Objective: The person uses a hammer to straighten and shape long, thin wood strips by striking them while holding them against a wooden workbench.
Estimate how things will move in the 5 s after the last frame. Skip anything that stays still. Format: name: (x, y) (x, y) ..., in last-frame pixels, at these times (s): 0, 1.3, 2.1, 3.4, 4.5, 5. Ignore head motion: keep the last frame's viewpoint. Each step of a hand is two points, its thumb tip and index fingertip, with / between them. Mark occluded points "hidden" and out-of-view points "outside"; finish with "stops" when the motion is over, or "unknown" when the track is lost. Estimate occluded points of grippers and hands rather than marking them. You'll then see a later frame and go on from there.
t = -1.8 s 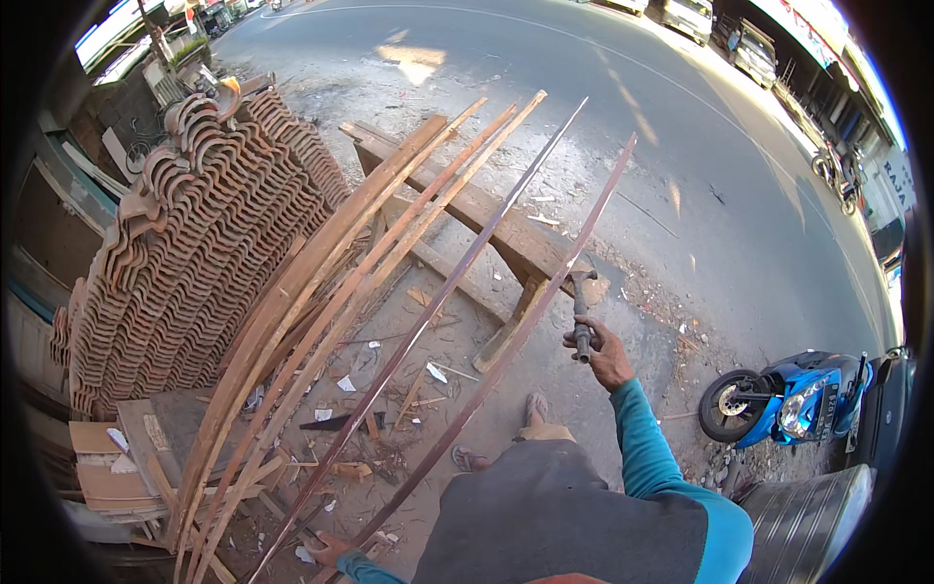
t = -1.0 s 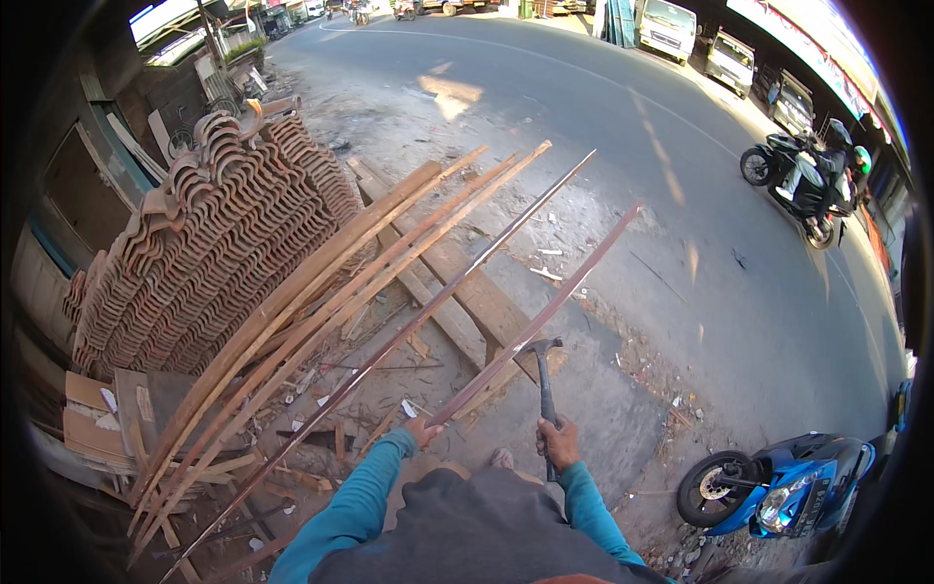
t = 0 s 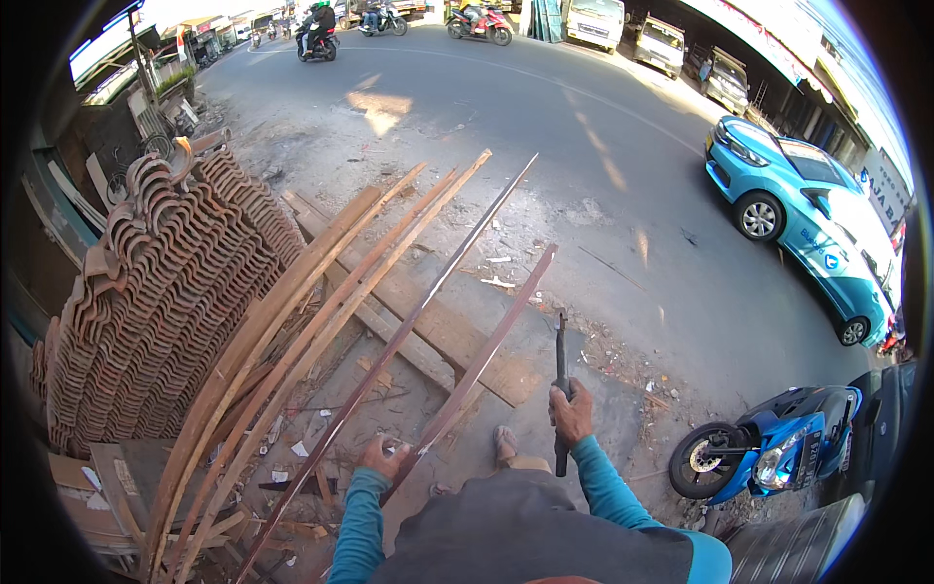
claw hammer: (562, 372) (553, 341) (553, 348) (563, 357) (594, 363) (561, 364)
long reddish-brown wood strip: (397, 476) (407, 500) (407, 502) (411, 494) stops
left hand: (409, 448)/(389, 438) (411, 490)/(409, 488) (408, 497)/(406, 491) (426, 481)/(413, 481) stops
right hand: (554, 389)/(555, 391) (558, 353)/(567, 356) (559, 363)/(571, 367) (566, 372)/(576, 379) (583, 369)/(579, 382) (552, 375)/(557, 382)

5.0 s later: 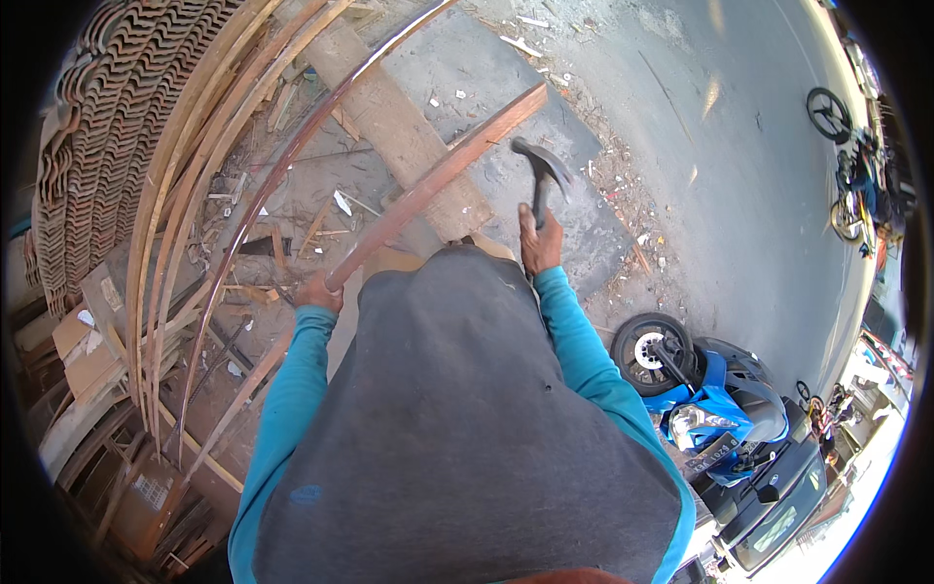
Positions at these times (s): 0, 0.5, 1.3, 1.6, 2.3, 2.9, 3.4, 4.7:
claw hammer: (540, 194) (528, 180) (572, 197) (586, 189) (520, 187) (545, 179) (534, 218) (506, 292)
long reddish-brown wood strip: (327, 289) (326, 291) (324, 290) (325, 290) (325, 291) (327, 290) (332, 288) (277, 340)
left hand: (339, 285)/(328, 279) (339, 286)/(328, 278) (338, 290)/(327, 278) (338, 291)/(327, 279) (341, 292)/(332, 283) (339, 298)/(330, 287) (348, 283)/(335, 277) (274, 355)/(258, 340)
right hand: (521, 206)/(527, 214) (515, 200)/(530, 211) (541, 201)/(547, 208) (552, 198)/(550, 208) (521, 212)/(538, 223) (527, 201)/(544, 218) (520, 235)/(535, 247) (500, 305)/(503, 308)

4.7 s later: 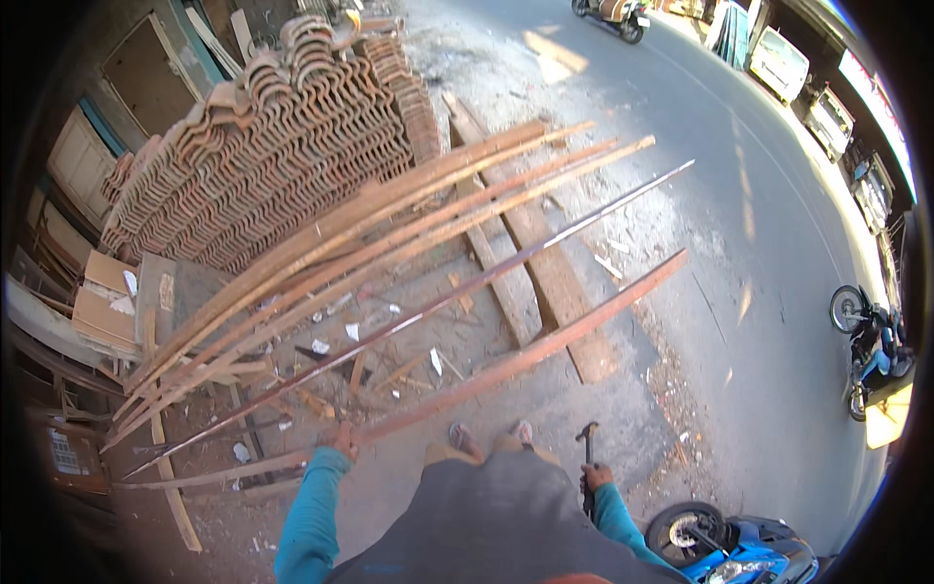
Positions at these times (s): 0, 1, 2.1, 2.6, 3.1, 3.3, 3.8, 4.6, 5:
claw hammer: (590, 456) (599, 402) (577, 379) (575, 369) (584, 350) (614, 334) (597, 337) (569, 403) (473, 450)
long reddish-brown wood strip: (365, 437) (450, 389) (451, 385) (454, 388) (454, 387) (455, 390) (454, 391) (330, 440) (343, 446)
left hand: (354, 447)/(343, 427) (456, 397)/(446, 381) (456, 396)/(444, 387) (467, 394)/(448, 377) (469, 395)/(455, 384) (468, 395)/(454, 385) (470, 395)/(454, 387) (315, 468)/(295, 453) (288, 469)/(280, 450)
right hand: (583, 466)/(584, 470) (588, 421)/(597, 425) (568, 406)/(572, 411) (573, 390)/(583, 403) (582, 376)/(592, 388) (591, 369)/(597, 380) (583, 369)/(591, 373) (558, 417)/(563, 433) (462, 476)/(474, 490)

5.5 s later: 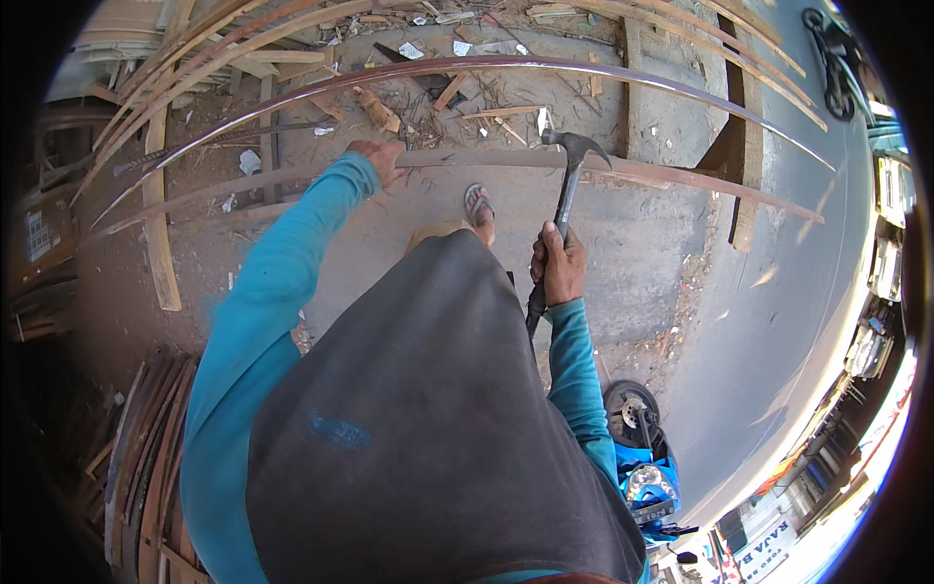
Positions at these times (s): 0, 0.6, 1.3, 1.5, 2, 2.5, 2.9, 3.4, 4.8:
claw hammer: (565, 204) (484, 221) (533, 238) (482, 226) (489, 222) (482, 226) (487, 254) (394, 293) (316, 310)
long reddish-brown wood strip: (409, 159) (402, 153) (396, 161) (399, 169) (399, 169) (399, 161) (357, 157) (236, 188) (178, 248)
left hand: (402, 172)/(394, 156) (411, 168)/(407, 151) (408, 173)/(408, 156) (406, 172)/(409, 154) (406, 174)/(407, 157) (407, 161)/(408, 147) (414, 158)/(423, 143) (217, 218)/(202, 197) (151, 284)/(138, 274)
right hand: (548, 224)/(544, 244) (477, 239)/(479, 257) (481, 245)/(494, 255) (464, 248)/(482, 264) (480, 248)/(496, 254) (472, 241)/(491, 250) (466, 278)/(481, 293) (381, 313)/(394, 327) (314, 323)/(323, 335)

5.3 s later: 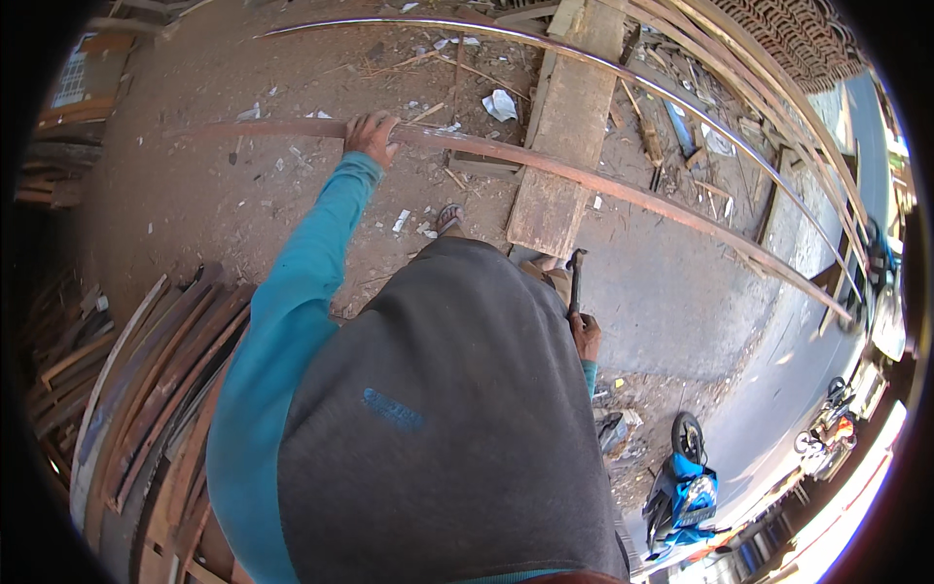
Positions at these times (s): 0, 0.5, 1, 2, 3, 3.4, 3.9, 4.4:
claw hammer: (575, 289) (567, 299) (584, 317) (732, 416) (840, 315) (817, 292) (831, 294) (840, 285)
long reddish-brown wood strip: (562, 169) (589, 177) (564, 175) (690, 202) (743, 233) stops
left hand: (392, 149)/(394, 120) (395, 148)/(391, 126) (567, 199)/(568, 176) (650, 190)/(651, 165) (742, 241)/(741, 223) (746, 248)/(741, 229) stops
right hand: (575, 315)/(577, 322) (560, 317)/(561, 326) (576, 336)/(581, 328) (731, 411)/(736, 412) (848, 318)/(845, 315) (820, 280)/(821, 281) (846, 301)/(840, 297) (849, 283)/(842, 284)

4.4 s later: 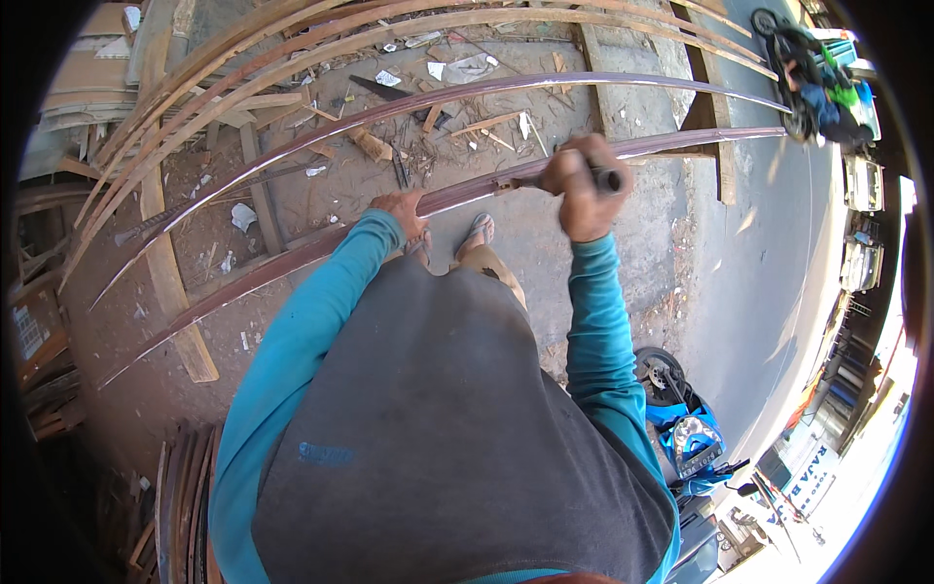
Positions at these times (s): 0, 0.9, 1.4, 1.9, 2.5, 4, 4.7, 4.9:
claw hammer: (552, 180) (552, 164) (648, 201) (692, 241) (710, 193) (751, 120) (762, 125) (767, 128)
long reddish-brown wood strip: (409, 209) (411, 212) (449, 197) (497, 176) (481, 174) (593, 147) (617, 139) (648, 131)
left hand: (425, 221)/(417, 201) (419, 224)/(413, 201) (458, 209)/(455, 168) (488, 189)/(488, 164) (432, 206)/(420, 185) (605, 159)/(593, 141) (610, 152)/(599, 130) (667, 134)/(671, 107)
right hand: (581, 155)/(570, 168) (585, 126)/(582, 141) (732, 210)/(709, 208) (733, 244)/(718, 242) (762, 199)/(746, 201) (777, 108)/(771, 118) (799, 122)/(792, 128) (803, 123)/(795, 128)

